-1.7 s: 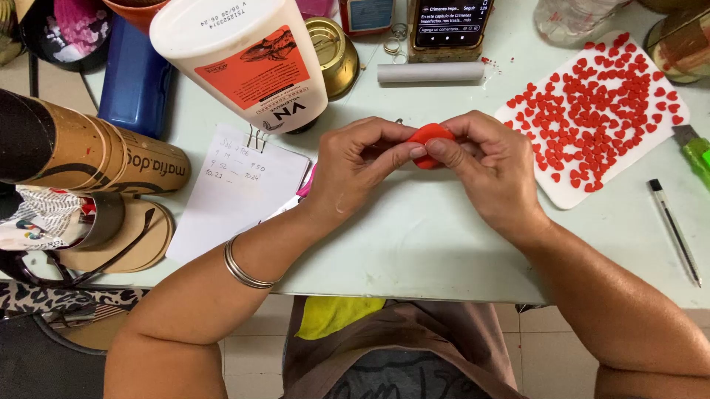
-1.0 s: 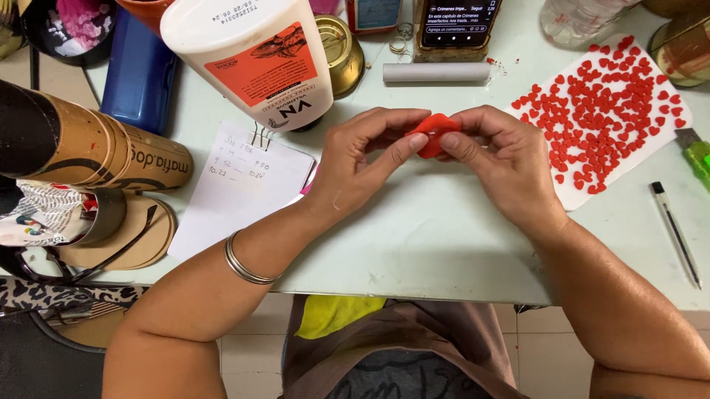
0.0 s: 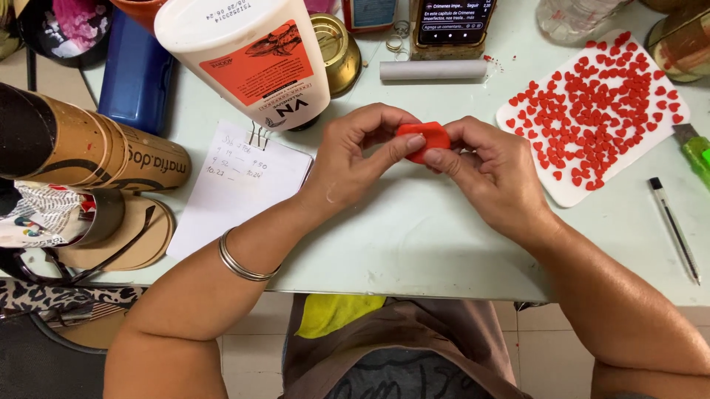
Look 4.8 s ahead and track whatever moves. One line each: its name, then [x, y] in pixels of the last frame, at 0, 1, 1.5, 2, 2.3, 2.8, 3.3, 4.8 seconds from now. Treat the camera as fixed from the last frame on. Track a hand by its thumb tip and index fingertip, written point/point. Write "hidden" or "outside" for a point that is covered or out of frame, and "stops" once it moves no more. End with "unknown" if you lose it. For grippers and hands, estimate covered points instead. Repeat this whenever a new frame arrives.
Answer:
red clay piece: [424, 142] [428, 150] [436, 205] [446, 230] stops
grey rolling tube: [433, 70] [433, 70] [433, 70] [436, 185] [438, 256] [441, 375] [468, 373] [409, 374]
left hand: [421, 139]/[420, 127] [417, 134]/[422, 130] [437, 197]/[419, 204] [443, 256]/[452, 202] [431, 226]/[452, 208] outside/[406, 397] [420, 390]/[404, 387] [369, 375]/[366, 353]
right hand: [423, 150]/[426, 147] [433, 145]/[437, 128] [457, 101]/[456, 79] [483, 105]/[479, 107] [454, 237]/[461, 224] [442, 391]/[433, 360] [399, 393]/[403, 331] [424, 380]/[432, 355]

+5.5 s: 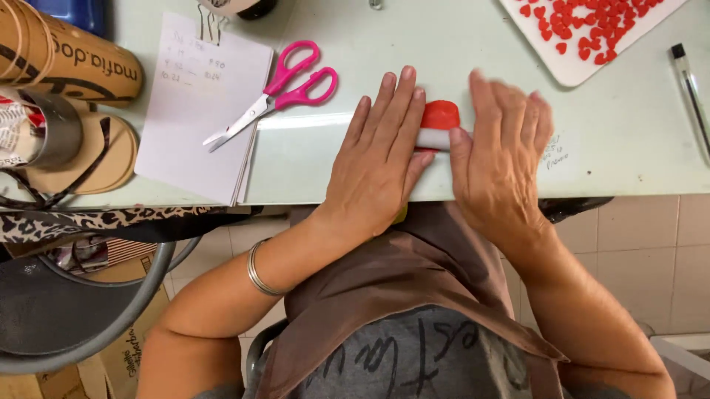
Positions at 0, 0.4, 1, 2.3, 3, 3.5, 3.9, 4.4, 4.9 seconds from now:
red clay piece: [439, 122] [439, 122] [439, 122] [440, 144] [386, 128] stops
grey rolling tube: [442, 140] [445, 103] [446, 138] [582, 180] [464, 170] [406, 130] [409, 105] [409, 111] [405, 134]
left hand: [433, 148]/[423, 90] [430, 85]/[433, 34] [423, 163]/[434, 113] [440, 128]/[453, 125] [337, 171]/[341, 143] [380, 100]/[386, 47] [383, 54]/[390, 1] [387, 67]/[385, 14] [383, 104]/[384, 50]
right hand: [458, 125]/[477, 81] [467, 61]/outside [460, 133]/[471, 83] [596, 193]/[606, 181] [491, 169]/[487, 158] [419, 136]/[417, 78] [432, 81]/[432, 20] [432, 94]/[429, 42] [418, 136]/[421, 84]

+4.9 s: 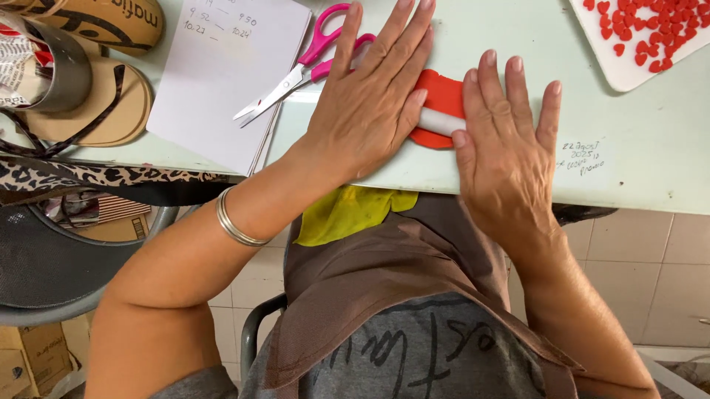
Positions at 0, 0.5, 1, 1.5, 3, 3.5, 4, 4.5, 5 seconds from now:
red clay piece: [438, 109] [438, 109] [439, 124] [445, 127] [455, 130] [454, 122] stops
grey rolling tube: [442, 123] [430, 164] [526, 218] [559, 217] [615, 214] [566, 168] [469, 163] [470, 93] [459, 116]
left hand: [426, 88]/[434, 29] [410, 108]/[422, 62] [436, 88]/[426, 80] [441, 91]/[438, 82] [382, 111]/[422, 119] [416, 158]/[413, 109] [429, 177]/[420, 106] [443, 61]/[445, 2] [433, 96]/[448, 43]
right hand: [461, 127]/[471, 71] [471, 171]/[450, 152] [552, 225]/[548, 219] [575, 238]/[580, 220] [632, 235]/[634, 223] [611, 192]/[607, 171] [512, 160]/[499, 144] [511, 60]/outside [489, 108]/[495, 48]

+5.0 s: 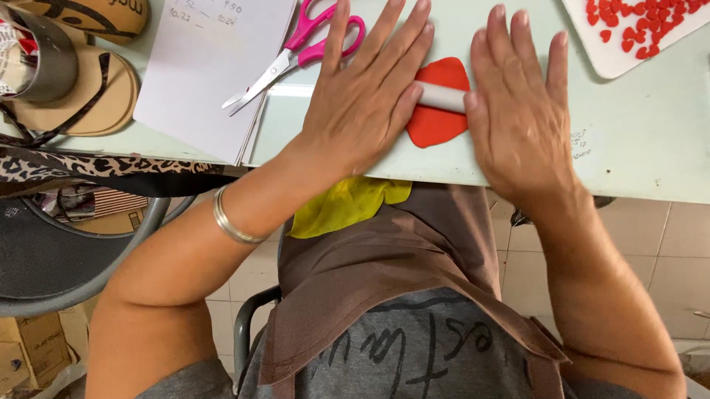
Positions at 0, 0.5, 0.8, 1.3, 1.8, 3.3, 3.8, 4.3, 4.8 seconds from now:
red clay piece: [438, 103] [438, 103] [438, 103] [438, 103] [448, 103] [444, 107] [473, 73] [443, 102] [443, 102]
grey rolling tube: [443, 99] [435, 133] [433, 145] [552, 108] [559, 107] [550, 106] [594, 99] [450, 141] [433, 78]
left hand: [418, 80]/[432, 25] [400, 147]/[420, 99] [390, 168]/[415, 126] [420, 174]/[424, 97] [449, 132]/[429, 121] [429, 93]/[438, 53] [448, 115]/[466, 110] [410, 175]/[398, 125] [415, 27]/outside
right hand: [473, 90]/[479, 30] [457, 157]/[463, 103] [458, 170]/[454, 132] [570, 143]/[578, 121] [441, 162]/[478, 116] [544, 130]/[574, 104] [599, 127]/[616, 102] [479, 138]/[473, 118] [453, 46]/outside

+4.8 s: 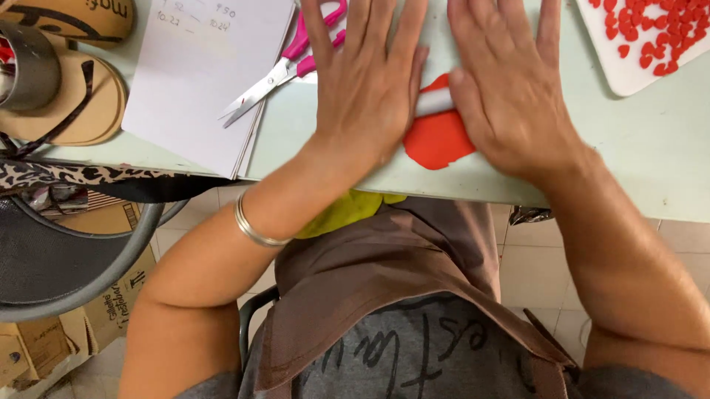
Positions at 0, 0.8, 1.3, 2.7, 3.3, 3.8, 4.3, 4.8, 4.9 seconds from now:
red clay piece: [442, 124] [442, 124] [442, 124] [463, 125] [452, 110] [451, 103] stops
grey rolling tube: [436, 101] [458, 145] [484, 157] [585, 131] [585, 131] [582, 123] [581, 116] [579, 111] [580, 110]
left hand: [418, 43]/outside [445, 144]/[447, 79] [425, 90]/[434, 57] [451, 167]/[445, 106] [420, 140]/[424, 98] [419, 185]/[416, 137] [402, 22]/[397, 9] [382, 3]/outside [355, 25]/[352, 34]
right hand: [458, 69]/[448, 1] [477, 162]/[467, 104] [528, 174]/[518, 167] [507, 124]/[492, 156] [547, 129]/[567, 100] outside [461, 16]/[447, 0] [671, 120]/[636, 114] [602, 122]/[632, 106]

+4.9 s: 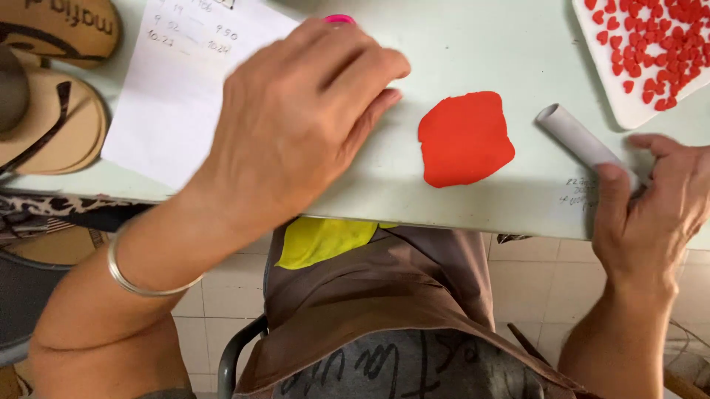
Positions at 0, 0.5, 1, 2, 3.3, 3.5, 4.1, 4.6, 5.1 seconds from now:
red clay piece: [465, 139] [465, 139] [465, 139] [465, 139] [467, 152] [472, 152] [465, 146] [465, 100] [456, 88]
grey rolling tube: [590, 151] [451, 196] [460, 132] [454, 192] hidden hidden hidden hidden hidden
pink-handled scissors: [336, 21] [336, 21] [336, 21] [273, 124] [289, 84] stops
clipped white paper notepad: [191, 94] [191, 94] [191, 94] [188, 84] [184, 71] stops
small metal shape cutter: hidden hidden hidden hidden [513, 53] hidden hidden hidden [541, 46]
left hand: [386, 71]/[384, 80] [433, 165]/[436, 105] [398, 59]/[420, 20] [412, 112]/[445, 56] [459, 134]/[458, 100] [453, 122]/[455, 118] [459, 136]/[478, 93] [476, 33]/[471, 2] [411, 120]/[451, 53]
right hand: [613, 163]/[637, 146] [459, 204]/[474, 166] [519, 76]/[507, 43] [458, 210]/[486, 181] [473, 106]/[476, 103] [486, 115]/[485, 98] [495, 123]/[493, 112] [506, 119]/[505, 122] [544, 60]/[519, 39]

